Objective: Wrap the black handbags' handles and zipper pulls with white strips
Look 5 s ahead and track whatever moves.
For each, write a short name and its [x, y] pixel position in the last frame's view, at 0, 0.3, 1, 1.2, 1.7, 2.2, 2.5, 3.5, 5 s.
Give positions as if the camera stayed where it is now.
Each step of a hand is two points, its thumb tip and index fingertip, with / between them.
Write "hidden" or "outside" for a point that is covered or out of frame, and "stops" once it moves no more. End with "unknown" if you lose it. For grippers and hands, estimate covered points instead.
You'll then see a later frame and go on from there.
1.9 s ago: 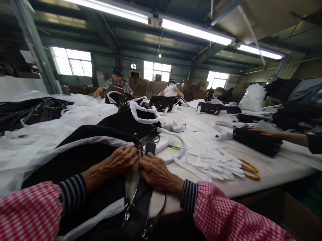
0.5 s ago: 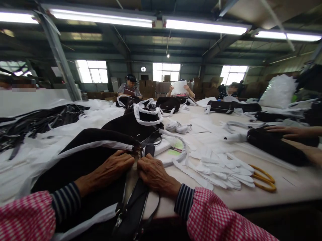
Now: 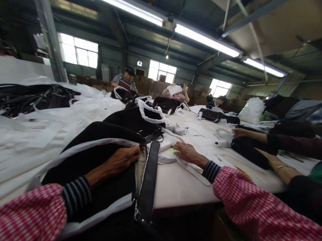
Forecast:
small light green sticker: [175, 151] [174, 148] [171, 143] [158, 147] [143, 156] [142, 162] [142, 161] [138, 162] hidden
left hand: [139, 155]/[137, 158] [139, 155]/[137, 158] [139, 158]/[138, 160] [139, 161]/[137, 163] [137, 166]/[137, 171] unknown
right hand: [175, 150]/[175, 151] [173, 150]/[173, 151] [171, 143]/[171, 146] [158, 146]/[159, 149] [143, 154]/[144, 156] [141, 156]/[143, 160] [142, 158]/[146, 161] [139, 157]/[140, 159] [145, 161]/[143, 154]

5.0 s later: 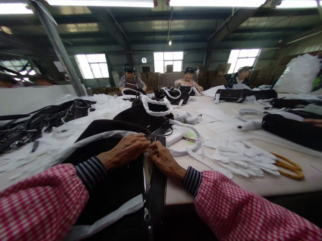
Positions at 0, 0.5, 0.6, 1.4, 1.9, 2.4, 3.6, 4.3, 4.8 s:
black handbag with white-wrapped handles: [113, 181] [116, 166] [116, 165] [112, 169] [113, 167] [114, 168] hidden hidden [111, 179]
coiled white-wrapped shoulder strap: [182, 117] [182, 117] [182, 117] [182, 117] [182, 117] [182, 117] [178, 114] [191, 120] [194, 156]
right hand: [153, 156]/[150, 149] [152, 160]/[148, 155] [151, 160]/[148, 156] [193, 133]/[191, 130] [193, 132]/[196, 137] [196, 136]/[199, 141] [182, 118]/[181, 120] [209, 114]/[219, 118] [207, 153]/[214, 154]

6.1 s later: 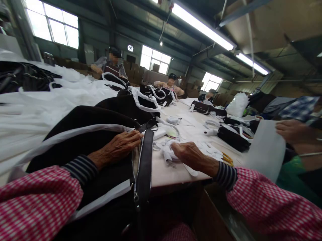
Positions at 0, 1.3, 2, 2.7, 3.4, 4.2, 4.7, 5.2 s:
black handbag with white-wrapped handles: [96, 167] [96, 165] [98, 166] [110, 165] [106, 161] stops
coiled white-wrapped shoulder strap: [171, 151] [152, 146] [150, 137] [151, 141] stops
left hand: [134, 143]/[142, 143] [136, 137]/[134, 141] [136, 136]/[134, 139] [152, 126]/[151, 126] [149, 130]/[145, 134] [146, 132]/[147, 132] [147, 130]/[145, 133] [145, 119]/[142, 125]
right hand: [177, 150]/[176, 153] [155, 125]/[156, 129] [140, 118]/[142, 122] [150, 121]/[147, 123] [153, 121]/[152, 123] [151, 132]/[154, 134] [143, 130]/[146, 130] [142, 127]/[145, 127]

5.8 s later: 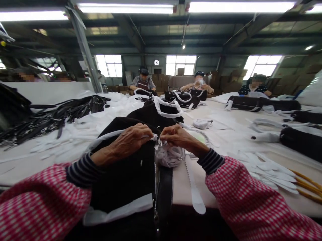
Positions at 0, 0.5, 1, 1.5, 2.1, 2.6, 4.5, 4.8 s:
black handbag with white-wrapped handles: [123, 177] [127, 174] [128, 173] [125, 174] [125, 177] [125, 177] hidden [131, 142]
coiled white-wrapped shoulder strap: [170, 154] [178, 151] [204, 160] [189, 162] [197, 155] [179, 168] [182, 161] [178, 161]
left hand: [151, 138]/[153, 141] [154, 154]/[157, 158] [154, 149]/[153, 149] [152, 156]/[154, 153] [151, 147]/[150, 151] [150, 142]/[149, 147] unknown
right hand: [160, 138]/[162, 140] [178, 132]/[180, 136] [182, 144]/[187, 149] [169, 154]/[173, 153] [188, 133]/[198, 137] [162, 152]/[165, 153] [167, 155]/[160, 148] [166, 147]/[160, 147]

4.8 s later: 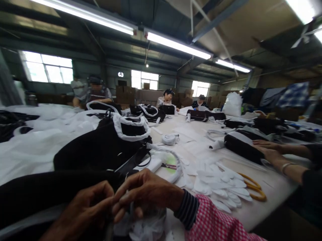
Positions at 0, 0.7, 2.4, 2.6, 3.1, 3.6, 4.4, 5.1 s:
black handbag with white-wrapped handles: [55, 211] outside outside outside outside outside outside outside
coiled white-wrapped shoulder strap: [147, 224] [139, 227] [139, 230] [140, 229] [147, 210] [148, 213] [149, 216] [150, 216]
left hand: [118, 197]/[109, 208] [114, 194]/[115, 198] [117, 193]/[115, 199] [117, 193]/[117, 201] [117, 196]/[116, 194] unknown
right hand: [125, 206]/[117, 203] [117, 183]/[120, 185] [110, 194]/[119, 196] [110, 193]/[120, 195] unknown

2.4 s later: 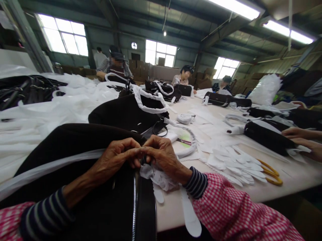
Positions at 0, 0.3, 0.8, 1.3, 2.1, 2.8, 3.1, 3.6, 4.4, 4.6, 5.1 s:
black handbag with white-wrapped handles: [88, 191] [85, 193] [91, 176] [95, 172] [87, 177] stops
coiled white-wrapped shoulder strap: [162, 177] [163, 177] [166, 167] [166, 169] [168, 171] stops

